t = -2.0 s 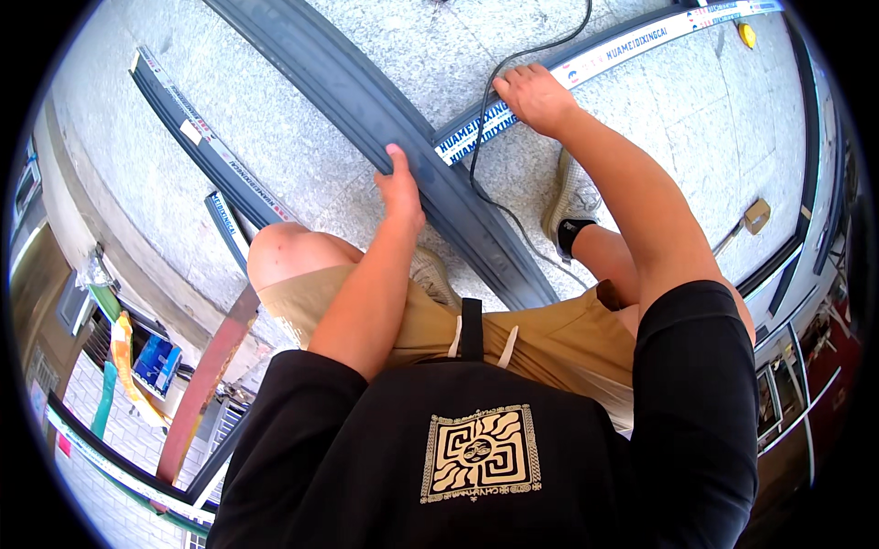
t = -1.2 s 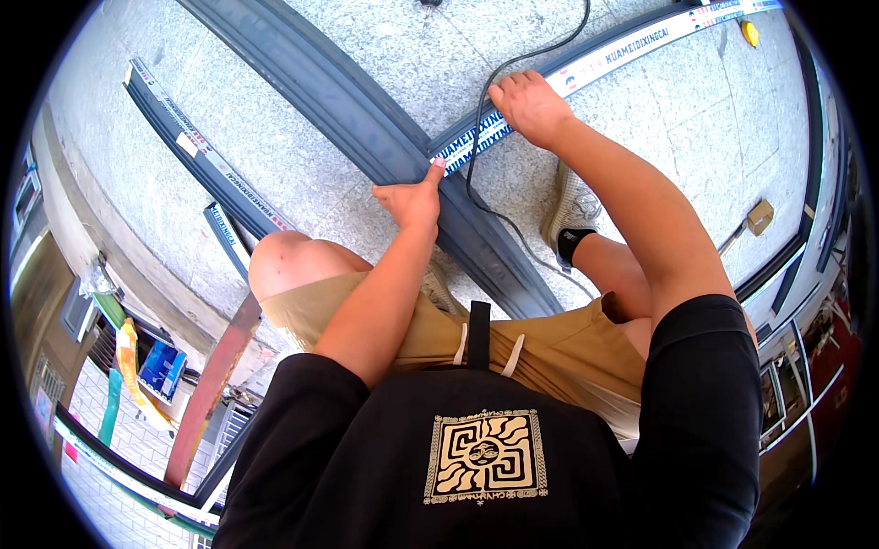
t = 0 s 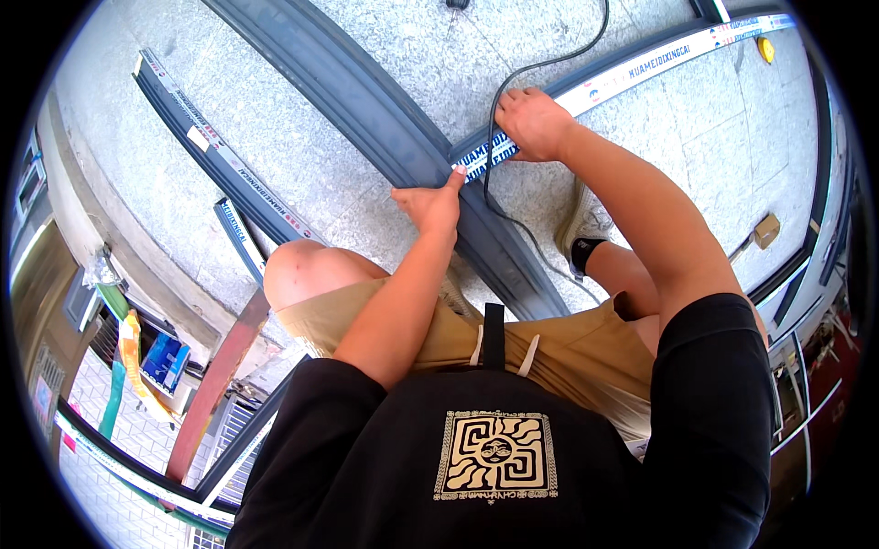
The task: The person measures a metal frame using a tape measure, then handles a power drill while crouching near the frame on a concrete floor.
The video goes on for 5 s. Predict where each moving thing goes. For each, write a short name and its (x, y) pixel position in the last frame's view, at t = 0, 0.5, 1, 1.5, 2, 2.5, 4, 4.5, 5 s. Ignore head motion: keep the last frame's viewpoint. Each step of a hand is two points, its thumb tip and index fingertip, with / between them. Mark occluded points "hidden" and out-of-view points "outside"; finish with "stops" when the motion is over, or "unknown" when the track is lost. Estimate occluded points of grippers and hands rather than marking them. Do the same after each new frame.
left hand: (460, 166)/(403, 184) (459, 166)/(403, 181) (457, 166)/(407, 177) (457, 168)/(405, 179) (458, 168)/(404, 180) (460, 166)/(404, 179) (439, 164)/(441, 165) (434, 157)/(432, 162) (433, 154)/(426, 157)
right hand: (510, 150)/(512, 117) (510, 149)/(509, 117) (510, 149)/(514, 128) (511, 154)/(511, 123) (510, 153)/(509, 121) (511, 150)/(509, 118) (514, 153)/(510, 123) (539, 146)/(560, 114) (520, 118)/(497, 115)

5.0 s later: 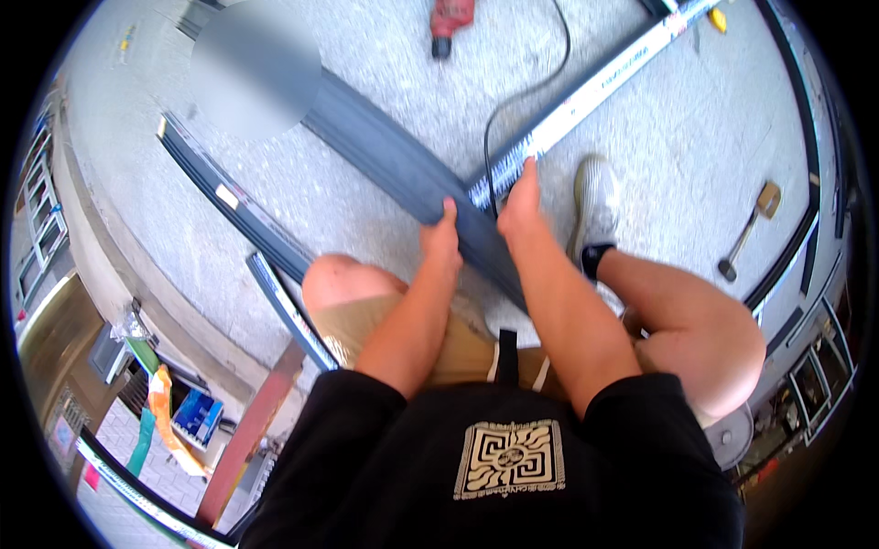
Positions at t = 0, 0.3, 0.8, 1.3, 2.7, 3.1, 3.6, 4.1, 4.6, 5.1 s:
yellow tape measure: (718, 19) (718, 19) (718, 19) (718, 19) (708, 34) (711, 42) (717, 56) (626, 92) (661, 203) (573, 233)
metal crossbar with white printed film: (597, 89) (633, 77) (641, 61) stops
left hand: (450, 196)/(445, 201) (458, 197)/(447, 204) (449, 167)/(403, 185) (492, 156)/(454, 142) (550, 157)/(553, 117) (556, 157)/(558, 112) (564, 96)/(550, 73) (593, 101)/(588, 90) (234, 89)/(238, 85) (355, 61)/(371, 65)
right hand: (520, 152)/(501, 153) (520, 154)/(501, 158) (597, 175)/(608, 155) (654, 259)/(636, 266) (699, 42)/(705, 31) (706, 91)/(721, 90) (721, 40)/(707, 34) (607, 111)/(562, 23) (640, 186)/(641, 189) (559, 199)/(563, 213)

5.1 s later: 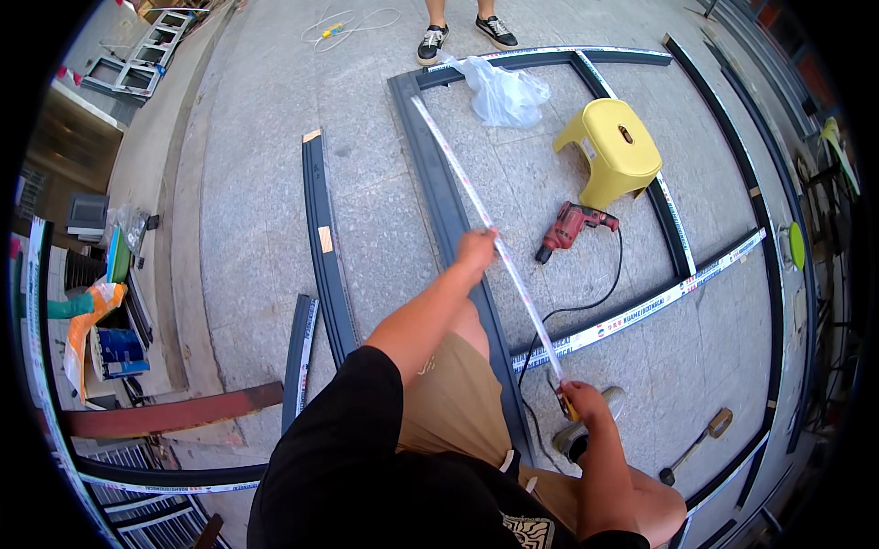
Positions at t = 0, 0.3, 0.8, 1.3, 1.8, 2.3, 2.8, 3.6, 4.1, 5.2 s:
yellow tape measure: (567, 405) (553, 419) (525, 378) (524, 373) (529, 369) (531, 376) (527, 370) (526, 369) (526, 367) (551, 385)
left hand: (490, 225)/(496, 234) (456, 206)/(451, 204) (484, 243)/(471, 233) (474, 242)/(456, 230) (463, 249)/(435, 237) stops
right hand: (563, 382)/(560, 394) (545, 396)/(541, 407) (515, 357)/(511, 370) (515, 351)/(510, 364) (518, 347)/(514, 359) (524, 357)/(522, 365) (520, 350)/(519, 359) (517, 350)/(515, 358) (517, 349)/(515, 358) (519, 374)/(519, 382)

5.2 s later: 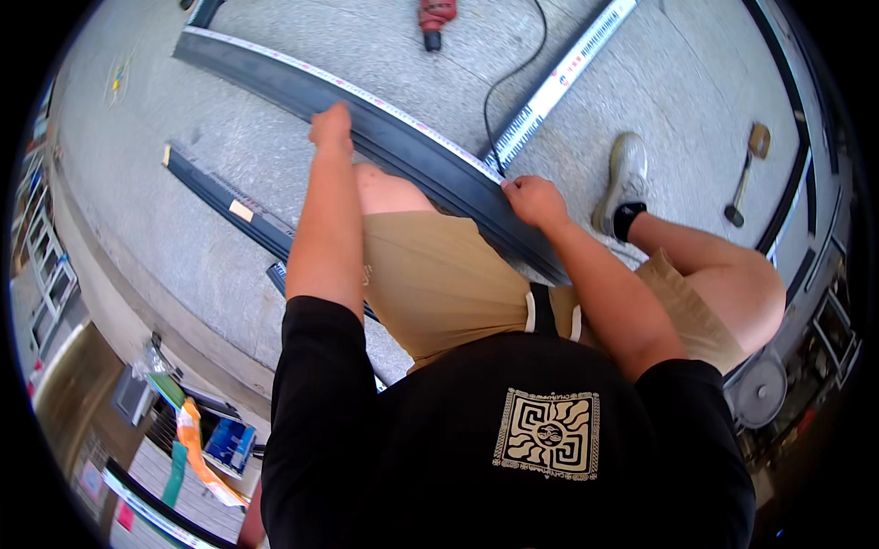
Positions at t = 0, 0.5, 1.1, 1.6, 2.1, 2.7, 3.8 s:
yellow tape measure: (519, 196) (529, 209) (528, 209) (514, 171) (532, 132) hidden hidden
right hand: (502, 181)/(511, 188) (518, 196)/(530, 203) (517, 198)/(532, 203) (494, 157)/(497, 163) (508, 113)/(519, 120) (595, 155)/(608, 142) (663, 230)/(658, 218)

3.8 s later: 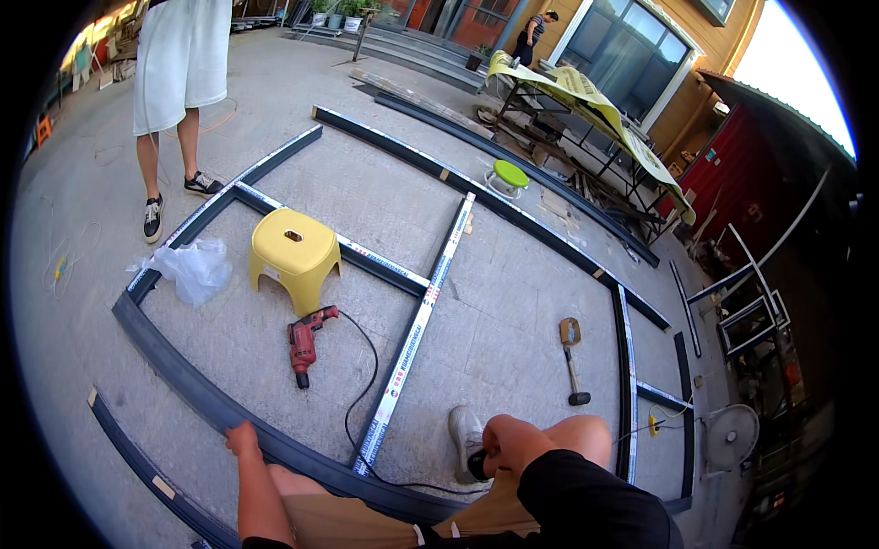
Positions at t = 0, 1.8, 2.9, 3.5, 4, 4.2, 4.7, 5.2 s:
yellow tape measure: hidden (484, 382) (450, 372) (441, 375) stops
red corded power drill: (304, 340) (304, 340) (304, 340) (313, 338) (303, 382) (267, 420) outside outside
left hand: (244, 422)/(227, 425) (245, 409)/(221, 410) (352, 427)/(342, 427) (370, 425)/(357, 416) (362, 440)/(345, 442) (261, 402)/(271, 398) (150, 534)/(142, 522) outside
right hand: (497, 451)/(489, 446) (492, 406)/(494, 392) (460, 386)/(443, 367) (333, 323)/(333, 306) (361, 371)/(372, 367) (350, 395)/(358, 380) (532, 294)/(517, 283) (540, 264)/(538, 270)

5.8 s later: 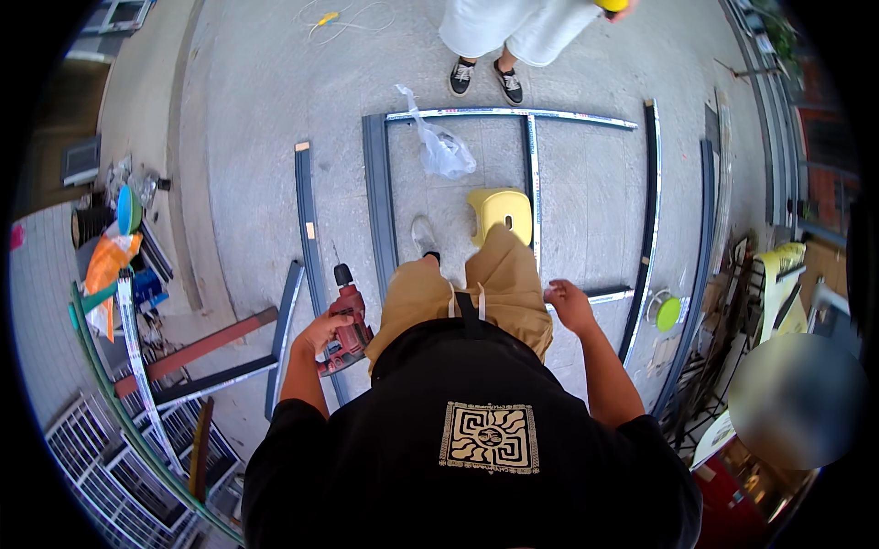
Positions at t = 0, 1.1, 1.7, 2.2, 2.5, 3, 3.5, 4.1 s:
red corded power drill: (347, 324) (482, 264) (476, 266) (427, 256) (374, 218) (355, 194) (326, 191) (319, 211)
left hand: (349, 316)/(354, 305) (476, 243)/(493, 246) (474, 238)/(496, 246) (461, 254)/(477, 254) (391, 225)/(393, 232) (360, 180)/(349, 192) (345, 168)/(328, 181) (349, 189)/(328, 197)
right hand: (548, 286)/(552, 280) (539, 133)/(535, 131) (555, 131)/(556, 131) (565, 155)/(567, 161) (484, 156)/(485, 156) (453, 139)/(455, 136) (423, 131)/(423, 125) (423, 100)/(418, 91)

